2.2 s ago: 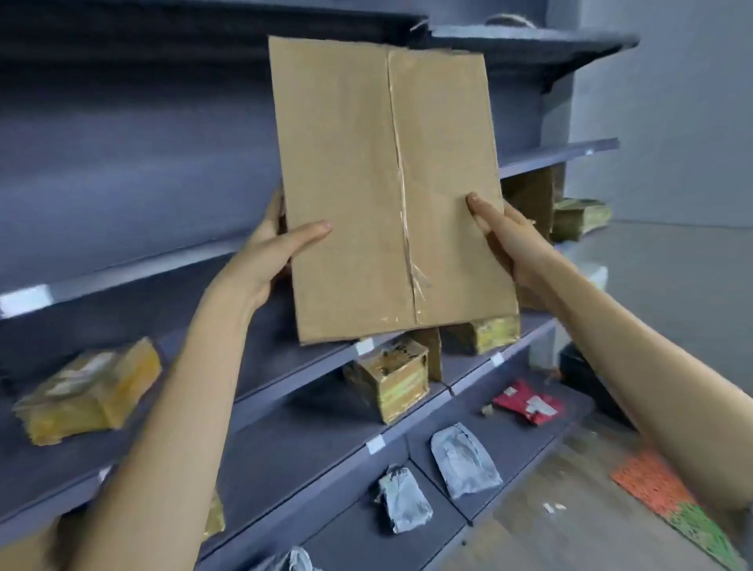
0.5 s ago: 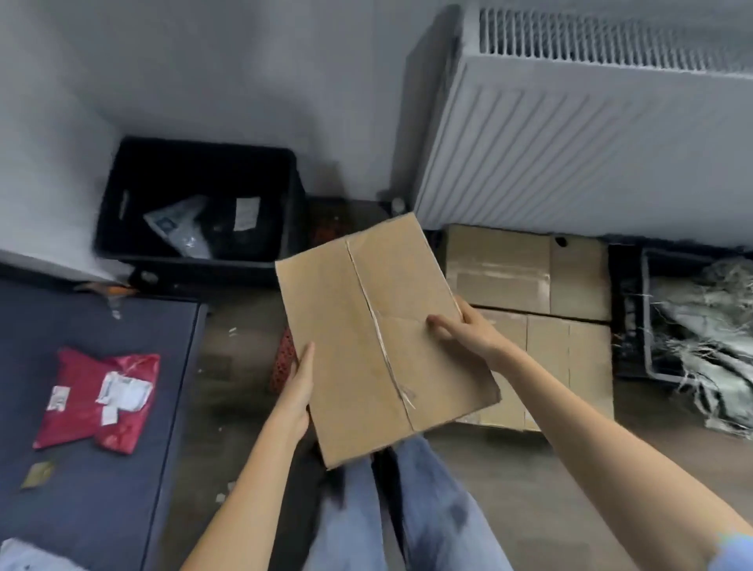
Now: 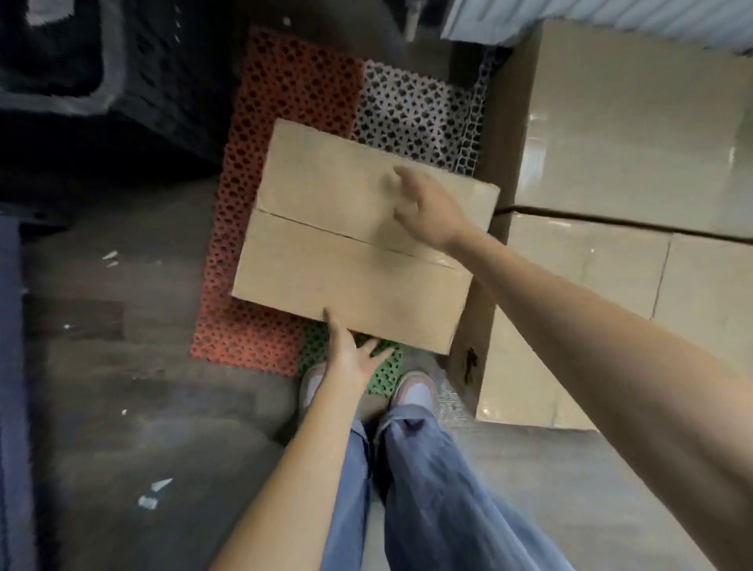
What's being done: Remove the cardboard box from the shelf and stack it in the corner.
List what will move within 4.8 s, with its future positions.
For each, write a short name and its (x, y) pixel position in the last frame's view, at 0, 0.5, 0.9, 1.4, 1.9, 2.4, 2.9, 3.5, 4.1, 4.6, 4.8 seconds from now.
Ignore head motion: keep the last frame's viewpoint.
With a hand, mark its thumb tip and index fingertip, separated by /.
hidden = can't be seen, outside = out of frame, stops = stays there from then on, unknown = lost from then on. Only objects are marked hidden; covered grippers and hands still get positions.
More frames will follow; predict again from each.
plain cardboard box: (362, 238) (367, 225) (404, 94) (377, 106) stops
left hand: (329, 304)/(347, 315) (299, 275)/(253, 260) (338, 176)/(278, 145) unknown
right hand: (400, 212)/(401, 167) (430, 303)/(460, 297) (478, 188)/(506, 179) unknown

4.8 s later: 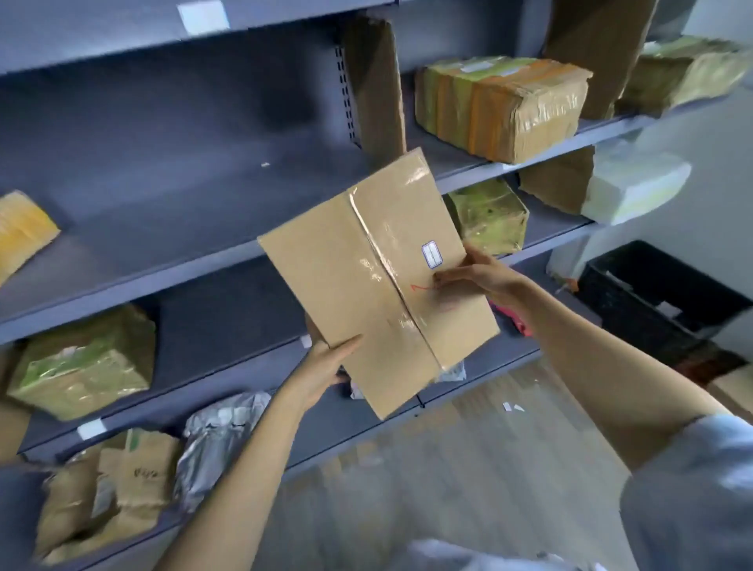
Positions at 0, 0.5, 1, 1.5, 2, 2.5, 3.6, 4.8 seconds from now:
cardboard box with red writing: (380, 283) outside outside (695, 432) (728, 466) (706, 457) stops
left hand: (361, 339)/(361, 329) (748, 368)/(720, 372) outside (703, 398)/(685, 384) (718, 433)/(710, 423) outside outside unknown
right hand: (435, 284)/(434, 258) outside outside outside outside outside (304, 257)/(246, 273) unknown

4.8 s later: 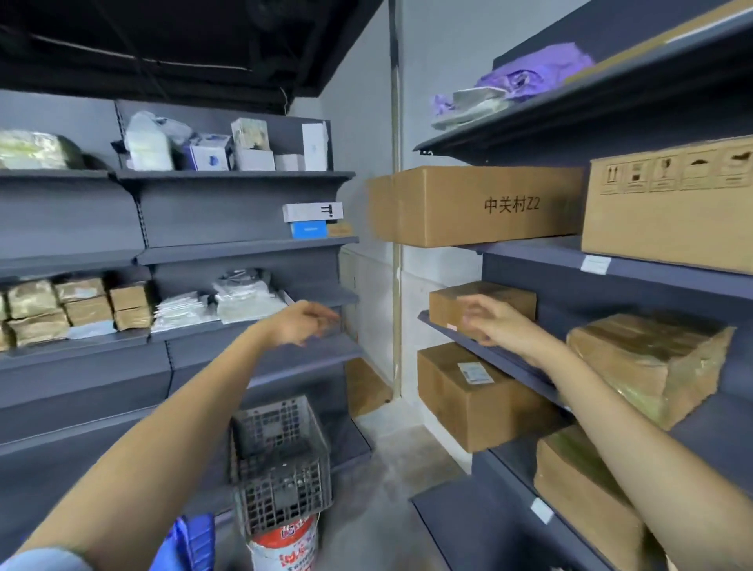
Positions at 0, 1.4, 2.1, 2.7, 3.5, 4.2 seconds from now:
large cardboard box with black writing: (471, 206) (408, 215) (413, 245) (418, 279) (463, 529) hidden
left hand: (322, 323)/(337, 317) (356, 201)/(370, 208) (381, 232)/(389, 240) (391, 245)/(403, 247) (453, 405)/(482, 409) unknown
right hand: (458, 312)/(452, 298) (418, 180)/(446, 178) (419, 230)/(444, 226) (438, 256)/(463, 243) outside unknown

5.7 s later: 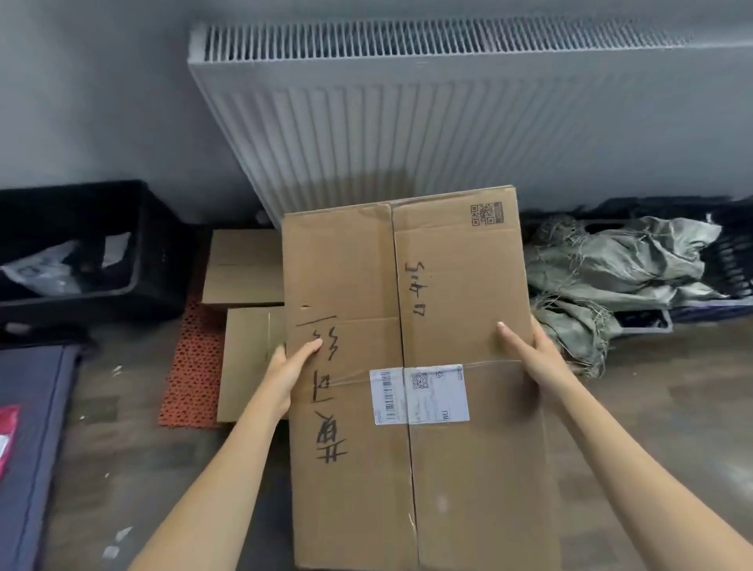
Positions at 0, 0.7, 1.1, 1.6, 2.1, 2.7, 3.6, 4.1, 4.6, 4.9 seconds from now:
large cardboard box with black writing: (412, 383) (395, 328) (420, 285) (437, 290) stops
left hand: (322, 338)/(303, 342) (359, 360)/(331, 368) (374, 309)/(354, 297) (244, 236)/(255, 220) unknown
right hand: (497, 326)/(500, 307) (459, 356)/(468, 352) (489, 321)/(501, 312) (398, 175)/(389, 169) unknown

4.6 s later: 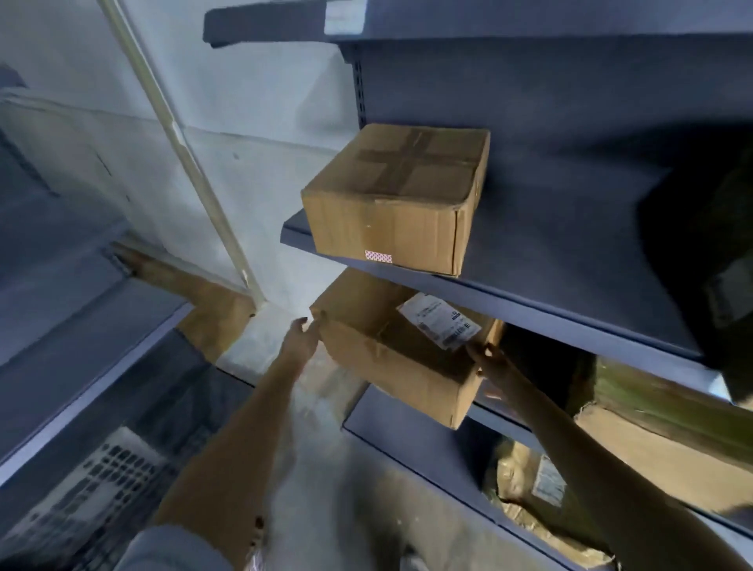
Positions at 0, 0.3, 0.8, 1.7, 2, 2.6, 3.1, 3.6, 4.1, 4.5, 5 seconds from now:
brown-taped cardboard box with shipping label: (400, 341) (402, 339) (390, 373) outside outside hidden hidden hidden hidden hidden hidden
left hand: (317, 324)/(306, 325) (328, 295)/(329, 300) (313, 318)/(319, 341) (374, 548)/(391, 525) outside unknown
right hand: (468, 349)/(478, 350) (457, 324)/(465, 331) (448, 382)/(445, 399) outside unknown

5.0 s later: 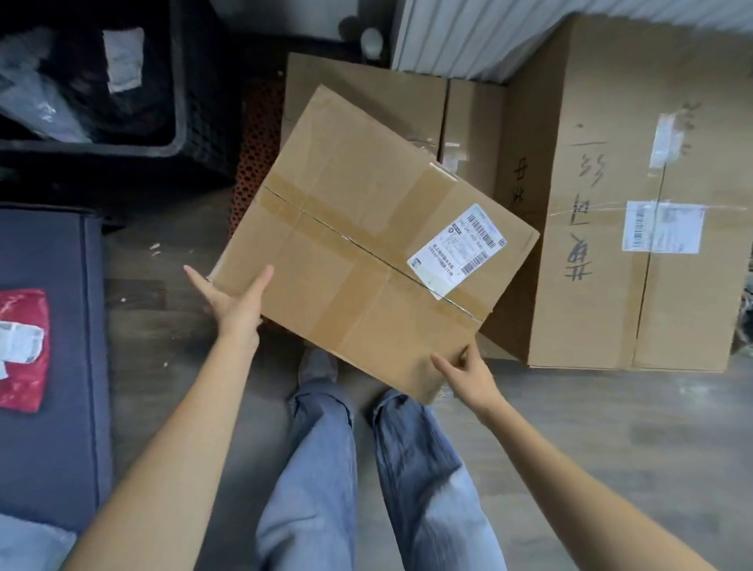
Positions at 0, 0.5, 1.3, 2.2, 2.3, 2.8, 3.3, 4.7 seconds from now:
brown-taped cardboard box with shipping label: (374, 245) (404, 220) (454, 107) hidden hidden hidden hidden hidden
left hand: (272, 269)/(192, 267) (292, 279)/(266, 282) (272, 327)/(280, 301) unknown
right hand: (431, 352)/(464, 334) (469, 320)/(493, 323) (447, 252)/(449, 230) unknown

